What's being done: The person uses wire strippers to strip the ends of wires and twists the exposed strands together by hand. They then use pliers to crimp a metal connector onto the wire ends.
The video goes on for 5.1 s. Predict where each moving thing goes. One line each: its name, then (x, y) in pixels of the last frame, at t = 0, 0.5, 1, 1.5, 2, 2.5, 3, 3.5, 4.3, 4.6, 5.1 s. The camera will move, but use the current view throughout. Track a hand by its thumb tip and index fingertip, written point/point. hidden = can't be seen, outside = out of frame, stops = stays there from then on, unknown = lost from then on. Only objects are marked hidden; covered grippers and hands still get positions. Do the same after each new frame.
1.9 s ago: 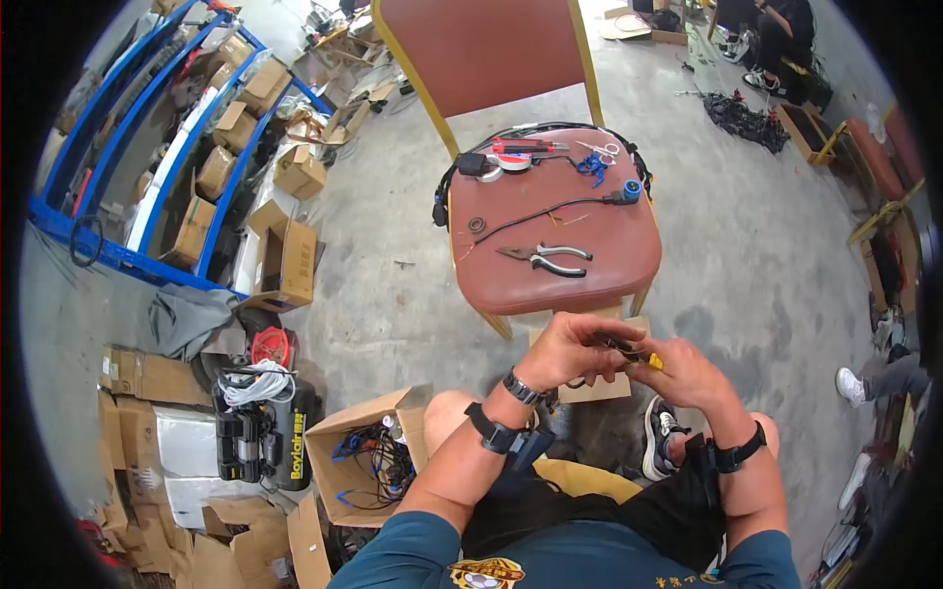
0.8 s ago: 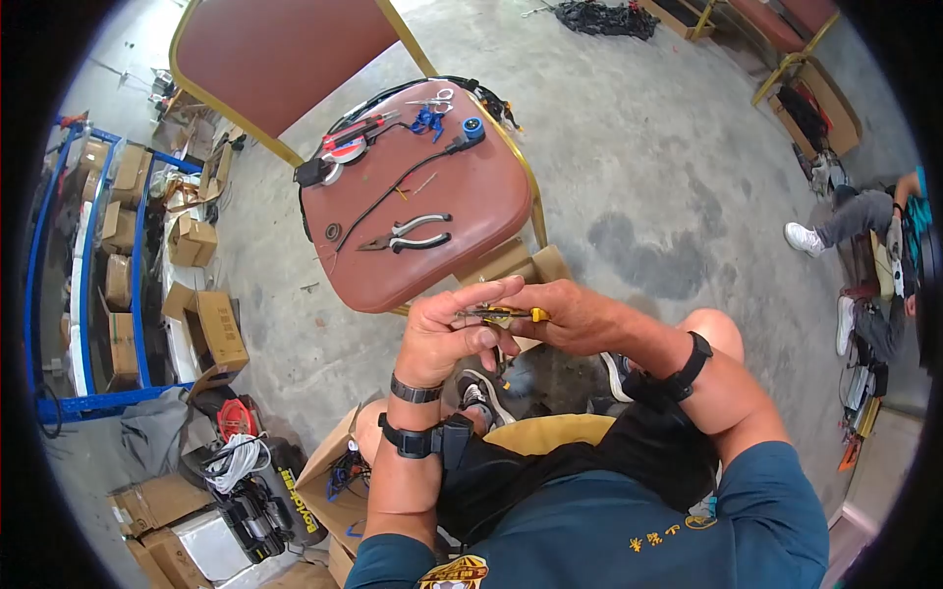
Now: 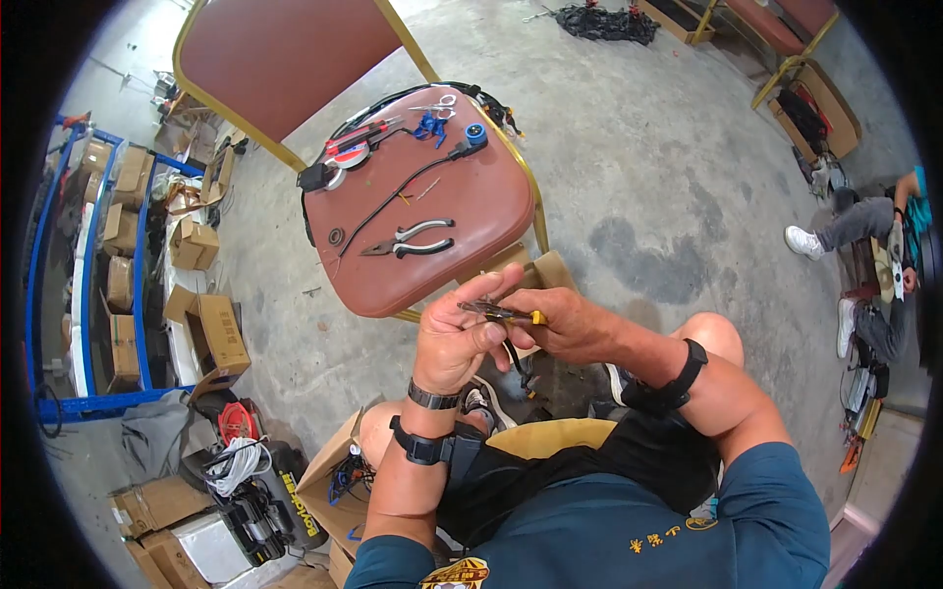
yellow-handled wire strippers: (530, 317) (528, 317) (496, 318) (507, 305) (554, 309) (551, 312) (548, 312) (529, 312) (549, 305) (545, 302) (531, 304)
short black cable with thin exposed wires: (508, 348) (502, 348) (497, 349) (492, 349) (506, 325) hidden hidden hidden hidden (480, 321) (466, 322)
right hand: (513, 337)/(505, 327) (516, 331)/(515, 324) (501, 332)/(506, 315) (524, 327)/(529, 307) (562, 325)/(560, 308) (563, 323)/(574, 309) (558, 324)/(570, 312) (554, 333)/(567, 315) (534, 324)/(535, 308) (526, 318)/(535, 304) (514, 322)/(513, 304)

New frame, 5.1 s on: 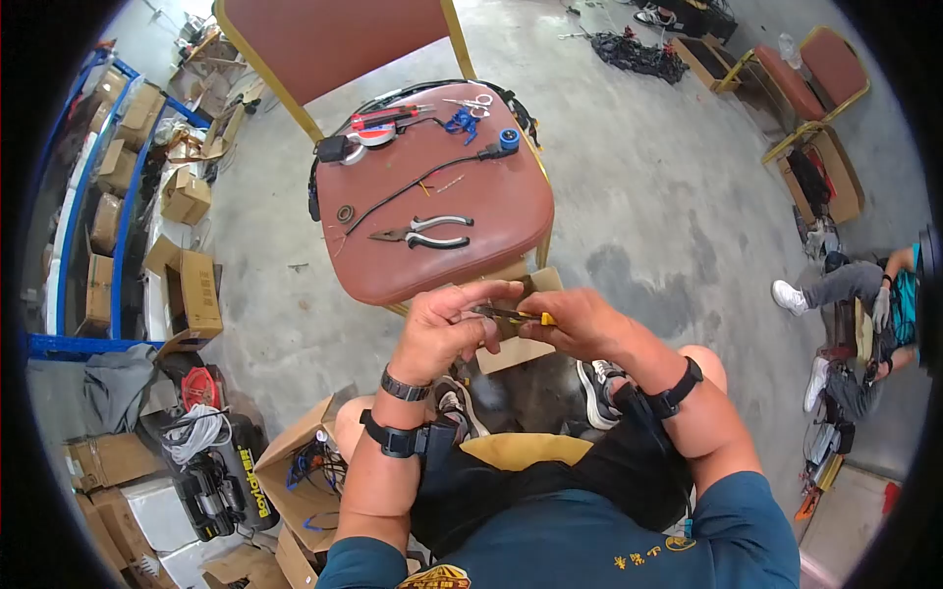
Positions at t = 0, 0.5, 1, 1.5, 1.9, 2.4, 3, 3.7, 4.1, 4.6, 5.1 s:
yellow-handled wire strippers: (538, 317) (526, 312) (523, 294) (502, 209) (480, 202) stops
short black cable with thin exposed wires: (485, 324) (485, 345) (471, 320) (455, 300) (459, 302) (499, 308) (506, 356) (512, 362) stops
left hand: (492, 329)/(508, 288) (478, 319)/(491, 269) (463, 296)/(469, 244) (448, 278)/(455, 231) (451, 279)/(468, 235) (496, 291)/(503, 265) (505, 307)/(511, 295) (521, 324)/(523, 312) (519, 329)/(521, 316) (520, 332)/(526, 316) (522, 336)/(524, 328)
right hand: (526, 332)/(525, 314) (515, 323)/(521, 307) (510, 305)/(499, 291) (506, 222)/(501, 188) (495, 246)/(464, 240) (518, 275)/(516, 269) (528, 311)/(532, 305) (548, 322)/(554, 325) stops

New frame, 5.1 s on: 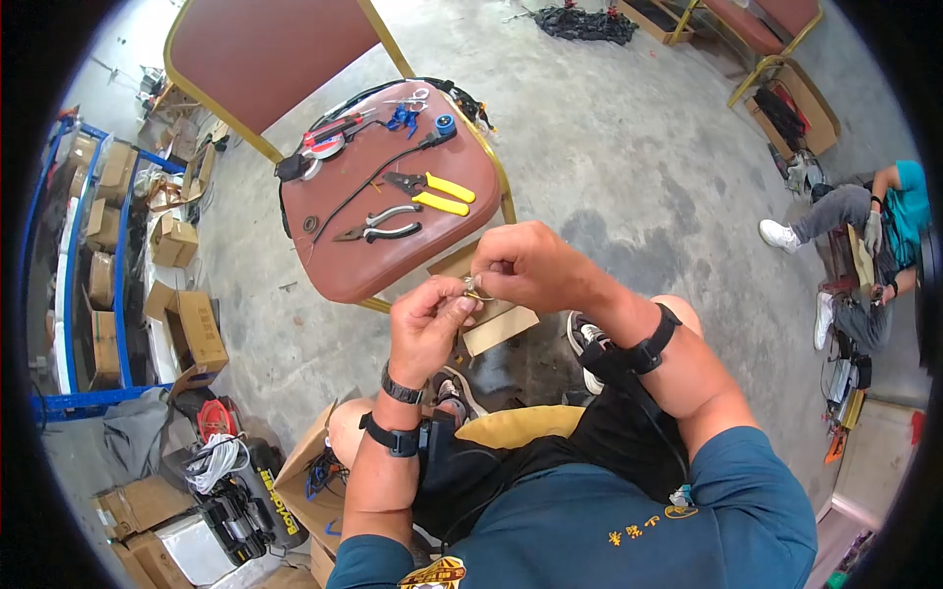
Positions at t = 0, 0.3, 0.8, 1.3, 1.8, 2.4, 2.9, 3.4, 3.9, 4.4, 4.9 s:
short black cable with thin exposed wires: (461, 324) (460, 330) (464, 314) (457, 302) (453, 301) (452, 322) (446, 332) (426, 324) (464, 317) (474, 331) (468, 329)
left hand: (468, 301)/(469, 293) (470, 298)/(472, 292) (464, 305)/(468, 296) (462, 304)/(465, 293) (459, 297)/(462, 283) (459, 298)/(463, 293) (454, 300)/(458, 293) (421, 292)/(425, 286) (449, 294)/(447, 277) (458, 287)/(466, 288) (456, 295)/(454, 301)
right hand: (486, 279)/(488, 277) (485, 285)/(487, 284) (485, 282)/(485, 276) (482, 293)/(479, 287) (481, 285)/(480, 278) (476, 292)/(478, 288) (489, 263)/(490, 261) (481, 261)/(480, 260) (478, 285)/(475, 279) (474, 298)/(486, 291) (473, 297)/(478, 292)

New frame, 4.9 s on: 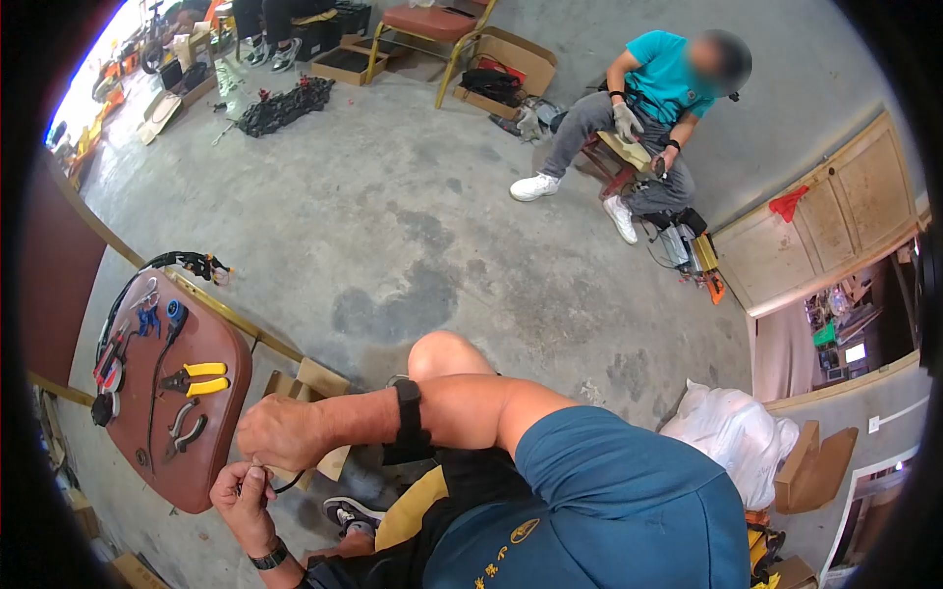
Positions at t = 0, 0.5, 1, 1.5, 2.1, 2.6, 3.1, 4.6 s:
short black cable with thin exposed wires: (280, 487) (263, 487) (254, 493) (261, 490) (261, 490) (251, 504) (289, 529) (316, 544)
left hand: (252, 468)/(257, 471) (252, 465)/(256, 462) (235, 468)/(241, 469) (239, 467)/(246, 469) (252, 472)/(260, 478) (242, 487)/(251, 491) (263, 497)/(272, 499) (263, 500)/(275, 505)
right hand: (263, 462)/(266, 455) (254, 458)/(248, 453) (247, 445)/(234, 434) (248, 448)/(240, 441) (247, 462)/(250, 454) (253, 481)/(243, 474) (253, 484)/(261, 479) (274, 498)/(273, 493)

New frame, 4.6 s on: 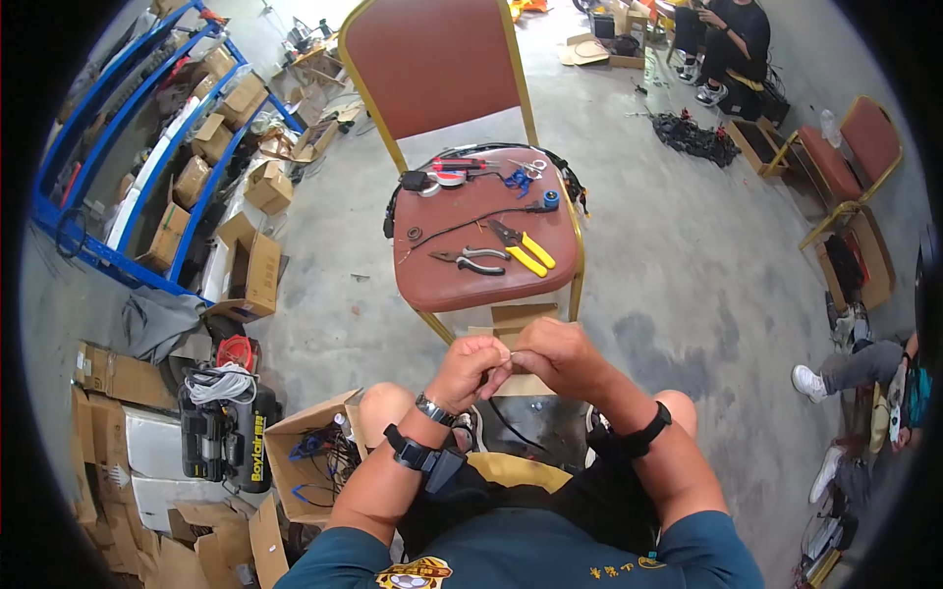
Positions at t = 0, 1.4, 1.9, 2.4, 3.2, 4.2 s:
short black cable with thin exposed wires: (495, 409) (460, 323) (472, 308) (489, 292) (483, 309) (495, 357)
left hand: (504, 351)/(506, 363) (471, 265)/(476, 274) (492, 260)/(494, 268) (509, 260)/(512, 268) (492, 256)/(496, 263) (520, 311)/(523, 320)
right hand: (522, 359)/(525, 356) (505, 263)/(503, 263) (508, 256)/(501, 249) (515, 252)/(512, 253) (492, 320)/(496, 320) (533, 300)/(533, 306)

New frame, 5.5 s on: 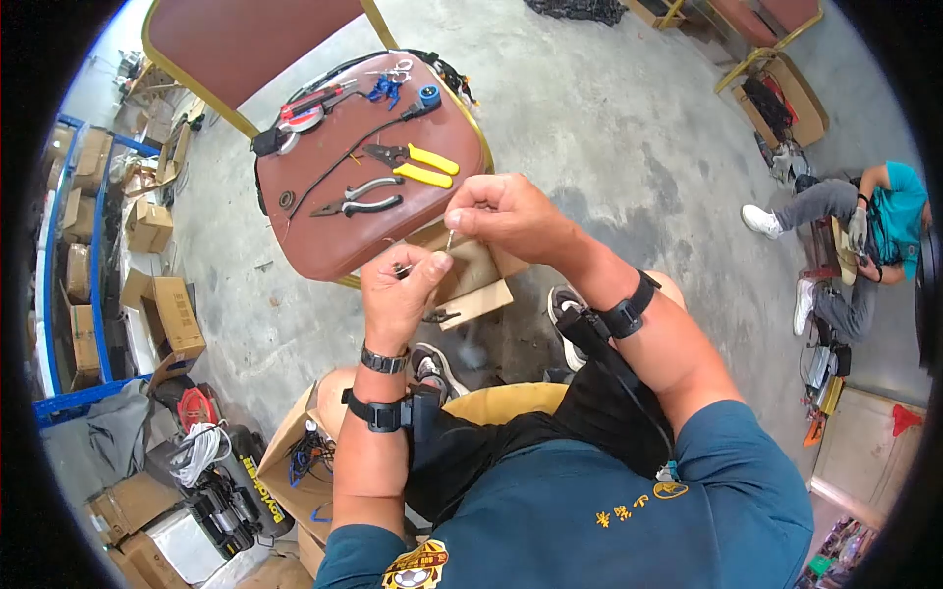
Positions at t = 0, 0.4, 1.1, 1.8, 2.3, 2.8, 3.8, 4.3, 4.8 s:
short black cable with thin exposed wires: (424, 305) (417, 295) (438, 295) (416, 310) (402, 309) (382, 266) (412, 269) stops
left hand: (439, 256)/(434, 271) (399, 236)/(432, 258) (441, 260)/(454, 271) (417, 252)/(428, 267) (330, 233)/(375, 243) (349, 235)/(396, 238) (433, 249)/(443, 254) (438, 248)/(440, 252) (428, 239)/(433, 249)
right hand: (450, 222)/(455, 227) (461, 229)/(460, 235) (455, 246)/(456, 248) (455, 235)/(464, 240) (441, 356)/(444, 353) (441, 296)/(443, 293) (453, 240)/(449, 236) (451, 233)/(460, 232) (458, 225)/(453, 221)

